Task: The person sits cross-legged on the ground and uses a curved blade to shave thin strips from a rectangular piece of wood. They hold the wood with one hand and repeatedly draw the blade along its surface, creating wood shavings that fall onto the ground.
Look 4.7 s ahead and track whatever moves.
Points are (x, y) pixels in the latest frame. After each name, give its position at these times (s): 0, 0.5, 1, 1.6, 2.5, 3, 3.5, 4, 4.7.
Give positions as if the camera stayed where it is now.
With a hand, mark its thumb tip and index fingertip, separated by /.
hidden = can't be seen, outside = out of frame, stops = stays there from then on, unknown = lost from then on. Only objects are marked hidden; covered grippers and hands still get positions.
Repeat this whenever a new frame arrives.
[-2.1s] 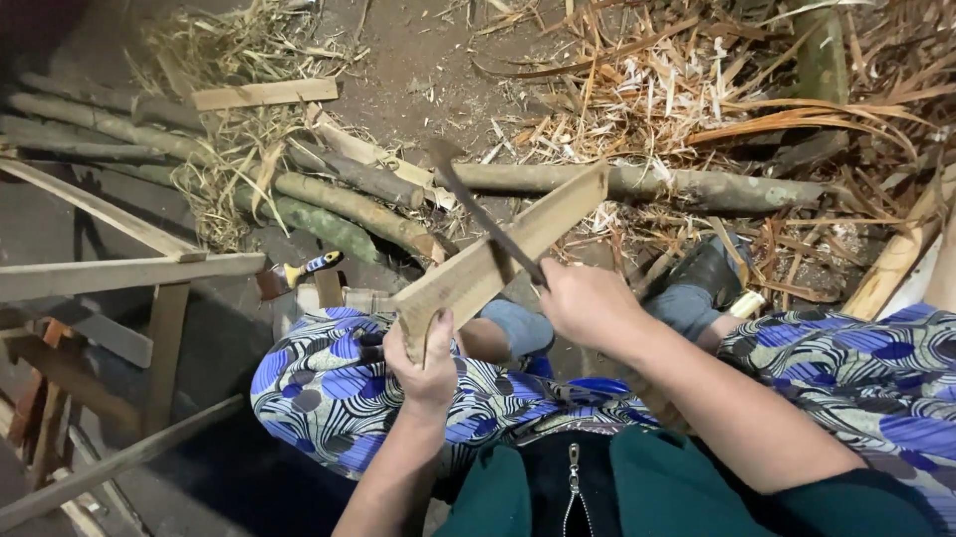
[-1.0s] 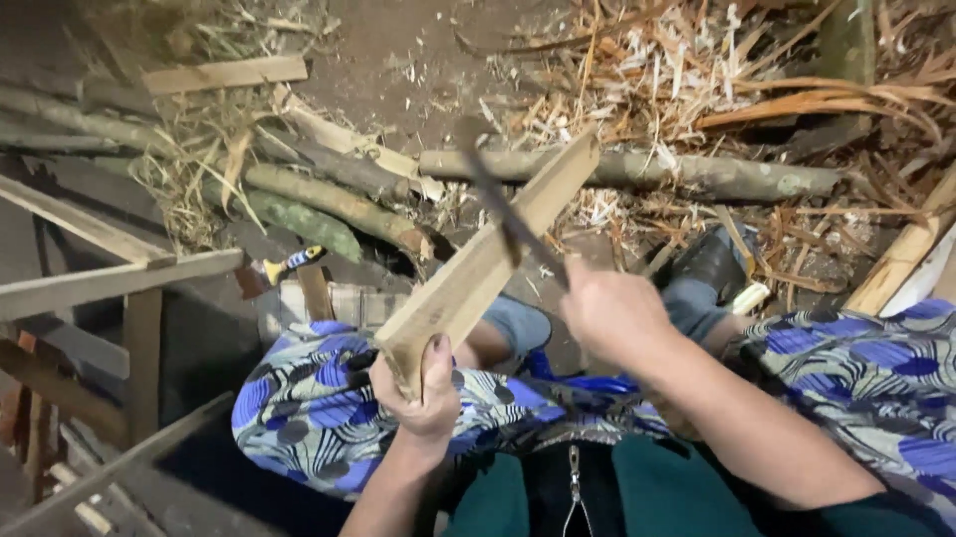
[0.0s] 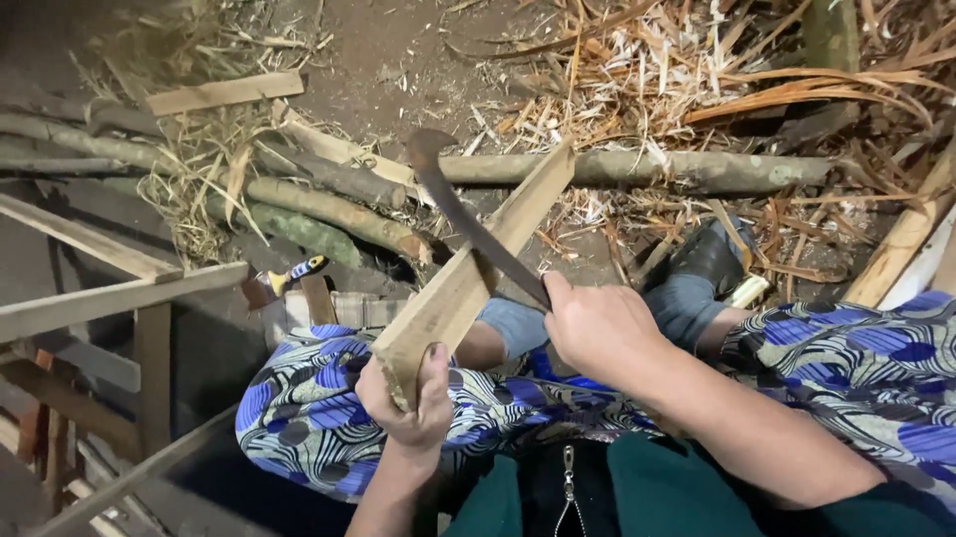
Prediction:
flat pale wooden plank: (478, 265) (476, 271) (476, 275) (475, 272) (479, 277) (470, 290) (419, 313) (452, 284) (402, 280)
curved blade with long wooden handle: (538, 291) (543, 283) (554, 260) (548, 265) (561, 246) (587, 232) (615, 210) (603, 223) (591, 231)
left hand: (432, 348)/(416, 341) (437, 349)/(404, 338) (438, 346)/(428, 343) (431, 356)/(409, 338) (436, 356)/(425, 345) (435, 361)/(423, 343) (348, 402)/(300, 393) (381, 351)/(371, 349) (292, 445)/(312, 398)
right hand: (558, 309)/(568, 296) (562, 296)/(570, 287) (564, 287)/(577, 279) (575, 283)/(575, 279) (587, 265)/(587, 270) (600, 257)/(607, 259) (623, 249)/(635, 255) (606, 257)/(616, 249) (615, 253)/(620, 260)

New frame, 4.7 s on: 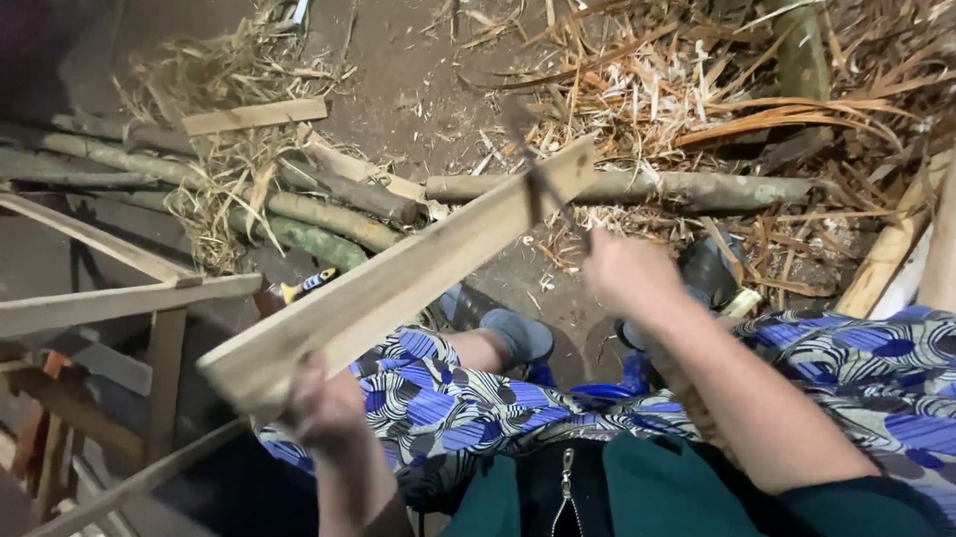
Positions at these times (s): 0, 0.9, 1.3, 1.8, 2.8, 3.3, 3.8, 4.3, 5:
flat pale wooden plank: (406, 273) (482, 257) (468, 242) (447, 247) (458, 255) stops
curved blade with long wooden handle: (580, 234) (542, 278) (557, 263) (515, 307) (539, 270) (543, 269) (536, 269) (525, 289) (542, 268)
left hand: (295, 423)/(317, 380) (455, 314)/(445, 279) (420, 299)/(401, 268) (405, 274)/(347, 245) (424, 296)/(367, 260) (426, 293)/(372, 250) (431, 289)/(384, 246) stops
right hand: (601, 253)/(606, 262) (553, 293)/(568, 290) (565, 289)/(577, 280) (531, 322)/(536, 307) (551, 297)/(562, 288) (555, 297)/(565, 291) (550, 299)/(558, 290) (534, 310)/(547, 301) (555, 297)/(563, 292)

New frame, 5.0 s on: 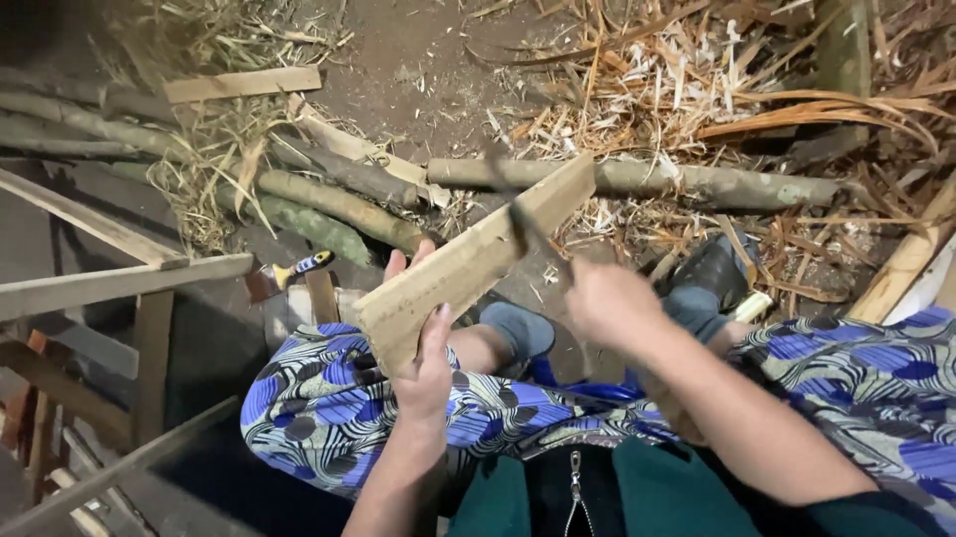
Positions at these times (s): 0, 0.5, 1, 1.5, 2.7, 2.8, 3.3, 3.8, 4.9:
flat pale wooden plank: (476, 257) (476, 258) (473, 260) (450, 260) (483, 254) (483, 261) (488, 254) (487, 262) (478, 253)
curved blade with long wooden handle: (562, 267) (558, 268) (568, 255) (574, 256) (582, 245) (566, 261) (549, 270) (577, 254) (574, 255)
left hand: (442, 307)/(391, 257) (442, 305)/(386, 257) (445, 301)/(394, 252) (413, 299)/(373, 266) (465, 304)/(439, 260) (467, 303)/(437, 266) (477, 301)/(450, 260) (471, 305)/(445, 265) (460, 272)/(431, 269)
right hand: (575, 301)/(584, 294) (567, 294)/(581, 293) (581, 280)/(591, 279) (585, 277)/(597, 271) (586, 274)/(600, 267) (574, 287)/(580, 286) (561, 300)/(576, 296) (586, 281)/(593, 281) (581, 279)/(594, 273)

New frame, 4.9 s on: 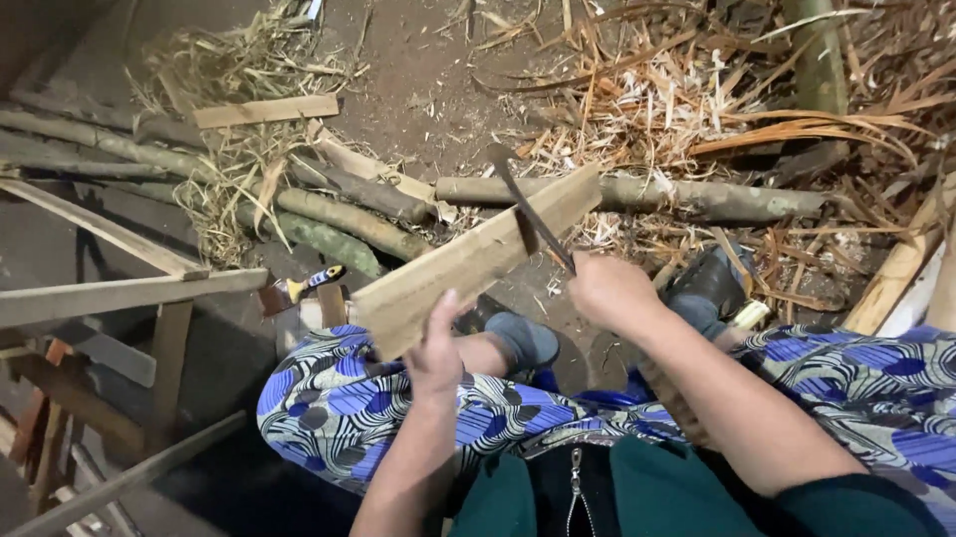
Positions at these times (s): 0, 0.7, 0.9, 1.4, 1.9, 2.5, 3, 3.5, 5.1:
flat pale wooden plank: (478, 258) (480, 256) (481, 233) (452, 206) (459, 198) (450, 196) (440, 205) (421, 219) (484, 206)
curved blade with long wooden handle: (568, 264) (613, 249) (580, 262) (573, 269) (553, 275) (573, 265) (558, 285) (563, 272) (578, 284)
left hand: (461, 274)/(433, 275) (449, 288)/(455, 264) (490, 273)/(389, 225) (373, 177)/(293, 152) (363, 153)/(306, 147) (365, 170)/(305, 158) (387, 173)/(324, 154) (379, 184)/(310, 167) (444, 195)/(353, 149)
right hand: (575, 286)/(587, 282) (604, 268)/(607, 268) (580, 280)/(588, 276) (575, 288)/(578, 289) (565, 302)/(577, 297) (590, 292)/(593, 286) (579, 309)/(582, 296) (576, 303)/(573, 282) (547, 267)/(523, 214)

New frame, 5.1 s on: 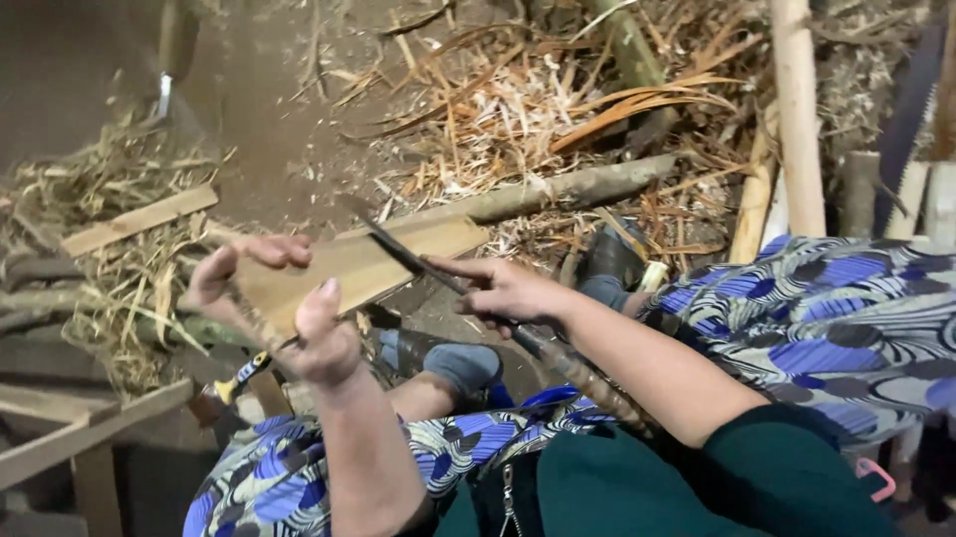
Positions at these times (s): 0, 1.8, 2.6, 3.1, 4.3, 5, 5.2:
flat pale wooden plank: (366, 268) (428, 379) (341, 346) (362, 298) (384, 289) (398, 288) (393, 290)
curved blade with long wooden handle: (493, 313) (611, 360) (559, 292) (566, 308) (479, 311) (474, 353) (489, 310)
left hand: (324, 268)/(217, 247) (322, 404)/(330, 361) (311, 341)/(250, 294) (298, 284)/(255, 266) (360, 342)/(287, 286) (372, 344)/(304, 298) (370, 348)/(297, 301)
right hand: (461, 304)/(430, 258) (709, 287)/(703, 242) (548, 299)/(557, 275) (543, 329)/(539, 312) (486, 330)/(496, 321) (489, 363)/(492, 340) (502, 327)/(505, 314)

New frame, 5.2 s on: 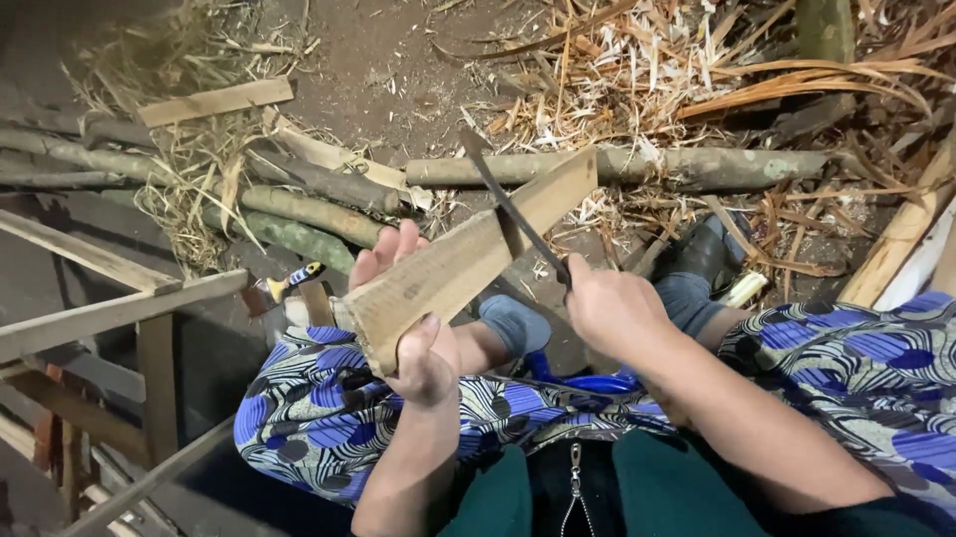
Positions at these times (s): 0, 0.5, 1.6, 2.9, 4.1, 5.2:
flat pale wooden plank: (471, 254) (475, 257) (470, 254) (482, 262) (425, 288) (434, 236)
curved blade with long wooden handle: (560, 272) (554, 277) (567, 251) (593, 240) (628, 226) (614, 267)
left hand: (437, 316)/(364, 253) (445, 317)/(371, 256) (443, 307)/(371, 247) (454, 303)/(382, 248) (395, 334)/(331, 255) (388, 221)/(360, 209)
right hand: (574, 297)/(579, 282) (570, 303)/(572, 284) (587, 281)/(588, 269) (601, 261)/(607, 258) (630, 253)/(640, 246) (580, 289)/(587, 271)

